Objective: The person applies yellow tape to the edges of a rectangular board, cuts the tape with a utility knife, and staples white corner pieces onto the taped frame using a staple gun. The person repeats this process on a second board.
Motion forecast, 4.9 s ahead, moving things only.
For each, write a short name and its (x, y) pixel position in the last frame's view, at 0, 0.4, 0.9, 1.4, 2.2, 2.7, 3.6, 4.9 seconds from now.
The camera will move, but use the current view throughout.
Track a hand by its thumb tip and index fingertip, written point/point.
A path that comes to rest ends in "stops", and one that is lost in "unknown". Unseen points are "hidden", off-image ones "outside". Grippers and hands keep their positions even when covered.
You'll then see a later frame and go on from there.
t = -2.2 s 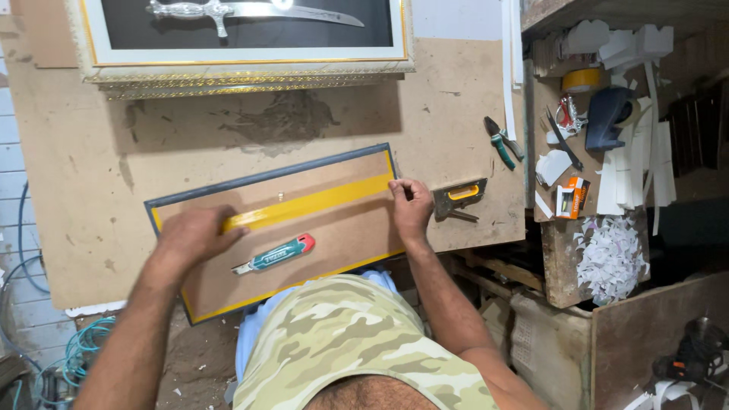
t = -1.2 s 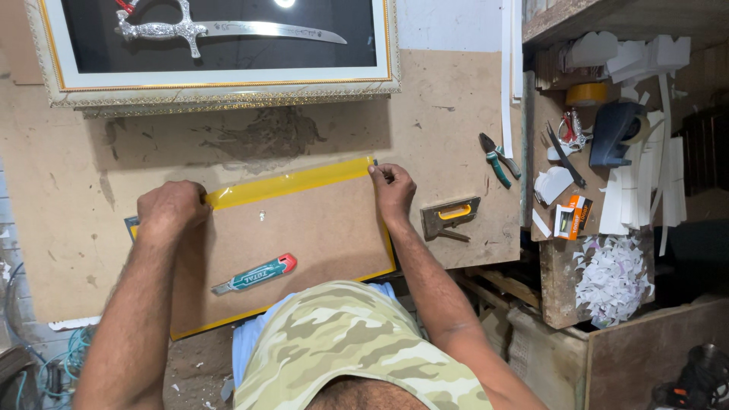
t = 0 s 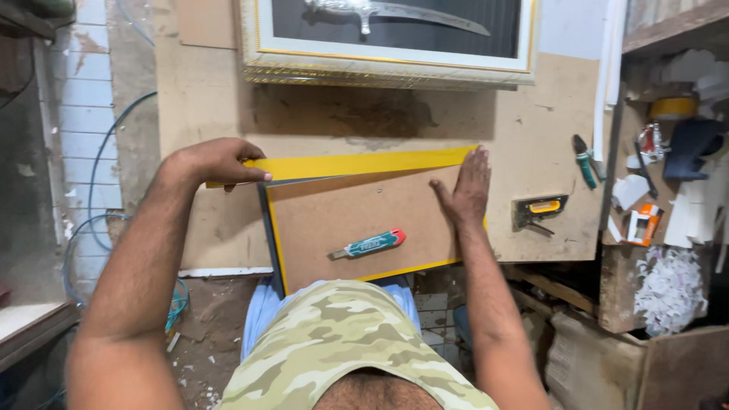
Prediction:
yellow tape roll: (228, 179) (245, 183) (249, 183) (252, 179) hidden hidden (213, 166) (213, 166)
teal and red utility knife: (370, 244) (370, 244) (370, 244) (370, 244) (288, 219) (275, 219) (336, 237) (336, 237)
left hand: (269, 182)/(265, 172) (256, 193)/(258, 180) (257, 193)/(261, 180) (260, 192)/(261, 180) (259, 192)/(258, 178) (259, 191)/(257, 180) (280, 193)/(278, 177) (294, 189)/(291, 183)
right hand: (431, 183)/(473, 152) (432, 181)/(470, 153) (433, 181)/(472, 153) (240, 241)/(282, 186) (279, 236)/(290, 225) (265, 235)/(280, 228) (295, 217)/(294, 190) (313, 191)/(294, 181)

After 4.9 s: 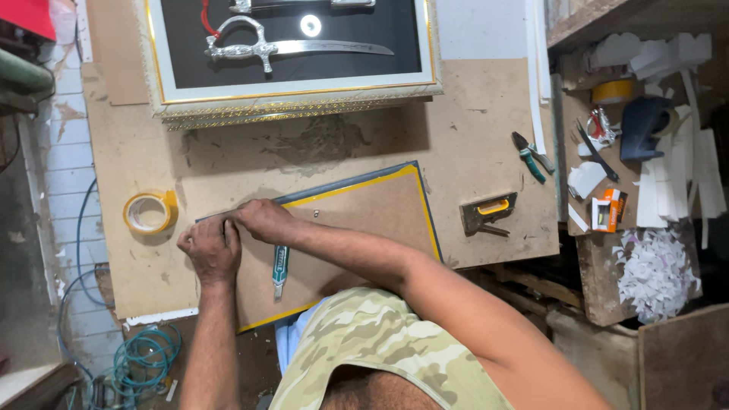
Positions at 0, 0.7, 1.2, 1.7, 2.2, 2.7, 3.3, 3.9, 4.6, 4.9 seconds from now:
rectangular frame with brown backing and yellow taped edges: (325, 241) (325, 241) (325, 241) (319, 239) (328, 269) (357, 246) (347, 225) (345, 237) (332, 279) (324, 268)
teal and red utility knife: (280, 264) (280, 264) (411, 179) (460, 129) stops
white paper corner piece: hidden hidden hidden hidden (626, 181) (492, 194) (472, 179) (485, 194) (466, 254) (435, 223)
left hand: (230, 223)/(226, 218) (270, 254)/(259, 240) (418, 209)/(402, 183) (368, 287)/(370, 255) (387, 286)/(398, 254) (490, 215)/(486, 194) (469, 188)/(479, 177) (481, 209)/(483, 192) (364, 307)/(368, 279) (378, 279)/(389, 250)
right hand: (252, 222)/(231, 215) (460, 213)/(472, 209) (554, 222)/(567, 219) (581, 193)/(583, 191) (630, 178)/(628, 179) (495, 201)/(499, 195) (465, 186)/(471, 181) (479, 200)/(490, 189) (478, 251)/(476, 245) (447, 233)/(443, 229)

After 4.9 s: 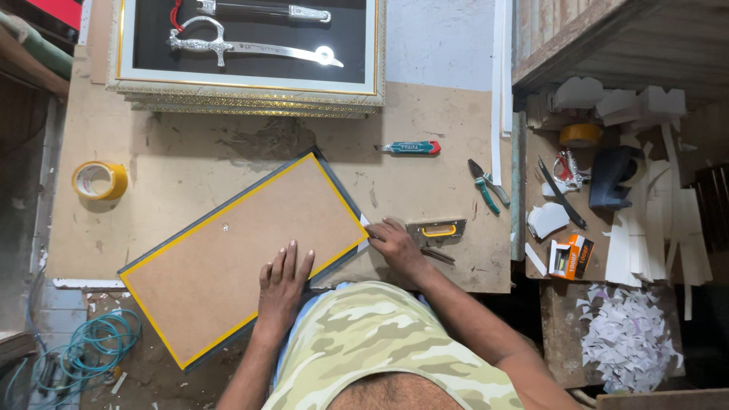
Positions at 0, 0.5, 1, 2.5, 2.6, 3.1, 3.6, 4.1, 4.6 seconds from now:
rectangular frame with brown backing and yellow taped edges: (245, 260) (238, 254) (238, 254) (231, 273) (202, 296) (286, 281) (332, 272) (348, 318) (301, 332)
metal staple gun with yellow grip: (435, 233) (435, 233) (409, 243) (439, 227) stops
white paper corner piece: (364, 233) (370, 230) (369, 231) (365, 217) hidden hidden hidden hidden hidden
white paper corner piece: hidden hidden hidden hidden hidden hidden (545, 217) (535, 201) outside
left hand: (298, 281)/(310, 252) (368, 246)/(365, 228) (366, 245)/(361, 231) (115, 346)/(106, 340) (91, 367)/(73, 360) (263, 301)/(233, 281) (349, 322)/(333, 305) (448, 324)/(436, 332) (424, 319)/(414, 311)
right hand: (375, 245)/(371, 240) (381, 247)/(374, 235) (411, 257)/(417, 245) (356, 263)/(346, 239) (353, 258)/(346, 236) (411, 230)/(410, 206) (531, 231)/(541, 227) (557, 197)/(552, 189) outside

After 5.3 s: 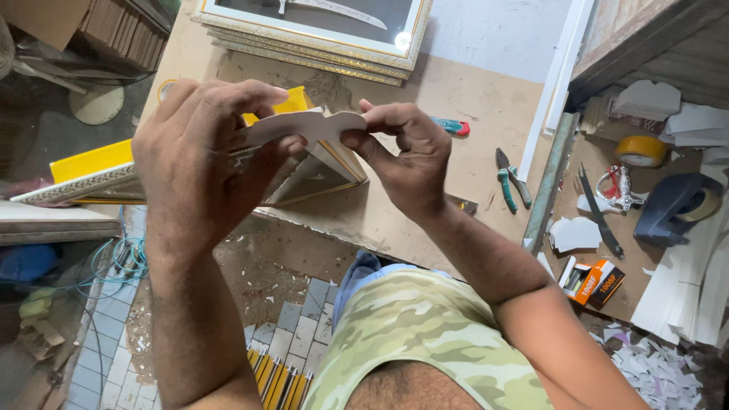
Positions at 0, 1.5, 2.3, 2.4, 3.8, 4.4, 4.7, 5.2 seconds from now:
rectangular frame with brown backing and yellow taped edges: (228, 154) (280, 245) (273, 192) (273, 192) (277, 196) (243, 200) (246, 191) (242, 182)
metal staple gun with yellow grip: (460, 206) (460, 206) (460, 206) (438, 202) (451, 210) (455, 205) stops
white paper corner piece: hidden (310, 133) (255, 104) (255, 104) (248, 106) hidden hidden hidden
white paper corner piece: (308, 126) (363, 267) (386, 217) (390, 218) (391, 220) (391, 218) stops
left hand: (304, 138)/(267, 96) (304, 332)/(300, 265) (391, 232)/(383, 216) (391, 232)/(382, 219) (315, 223)/(275, 218) (278, 216)/(262, 224) (289, 200)/(272, 203) (291, 189)/(273, 192)
right hand: (352, 138)/(365, 122) (377, 276)/(381, 266) (406, 229)/(393, 219) (424, 224)/(425, 199) (419, 230)/(438, 213) (385, 230)/(371, 201) (472, 188)/(495, 165) (564, 216)/(582, 212)

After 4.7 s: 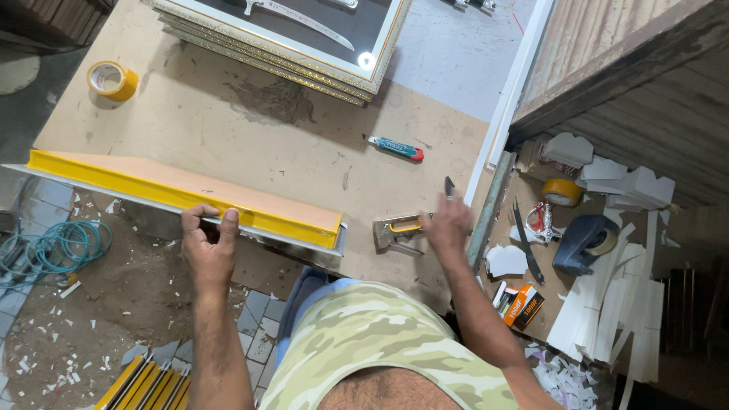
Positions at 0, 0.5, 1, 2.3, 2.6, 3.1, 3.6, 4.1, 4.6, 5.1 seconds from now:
rectangular frame with brown backing and yellow taped edges: (188, 199) (185, 189) (189, 178) (221, 145) (223, 145) (208, 144) (195, 175) (224, 200) stops
white paper corner piece: (344, 234) (343, 233) hidden hidden hidden hidden hidden (326, 138) (324, 128) (324, 128)
white paper corner piece: hidden hidden (502, 255) (353, 180) (358, 182) (350, 185) (337, 219) (335, 220) (346, 214) (346, 218)
left hand: (236, 212)/(216, 213) (239, 200)/(219, 201) (244, 192)/(221, 179) (346, 178)/(344, 157) (345, 178)/(347, 162) (336, 191)/(341, 176) (252, 207)/(262, 157) (247, 241)/(251, 211) (324, 241)/(337, 207) (337, 230)/(340, 216)
right hand: (421, 213)/(443, 193) (497, 245)/(512, 242) (484, 255)/(509, 256) (360, 200)/(368, 197) (360, 195)/(368, 194) (351, 198)/(364, 188) (333, 226)/(344, 216) (343, 229)/(341, 222) (347, 230)/(345, 221) (385, 247)/(401, 220)

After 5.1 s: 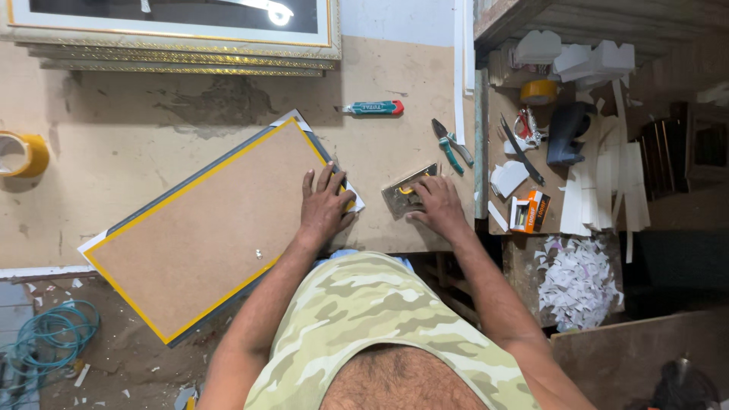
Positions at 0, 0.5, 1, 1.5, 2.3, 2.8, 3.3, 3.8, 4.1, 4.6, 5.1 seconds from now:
rectangular frame with brown backing and yellow taped edges: (222, 228) (222, 228) (222, 228) (230, 224) (208, 310) (353, 316) (352, 325) (344, 350) (298, 333) (301, 320) (300, 322)
metal staple gun with yellow grip: (410, 189) (372, 216) (368, 213) (410, 195) (440, 199) stops
white paper corner piece: (90, 243) (90, 243) (90, 243) (89, 250) outside outside outside outside outside outside outside
white paper corner piece: hidden hidden hidden hidden hidden hidden (509, 174) (510, 181) (478, 123) (372, 220) (394, 234)
left hand: (352, 217)/(350, 202) (353, 214)/(351, 201) (354, 214)/(352, 197) (152, 277)/(100, 291) (340, 396)/(345, 395) (395, 301)/(384, 311) (400, 306)/(392, 312) (422, 307)/(412, 301) (398, 263)/(381, 257) (381, 243)/(352, 218) (394, 252)/(380, 235)
right hand: (406, 215)/(413, 183) (371, 225)/(380, 218) (358, 219)/(378, 221) (373, 208)/(385, 187) (327, 217)/(310, 198) (499, 179)/(507, 168) (495, 189)/(504, 186) (518, 174)/(521, 178) (508, 129)/(505, 130) (392, 207)/(411, 180) (405, 219)/(448, 196)

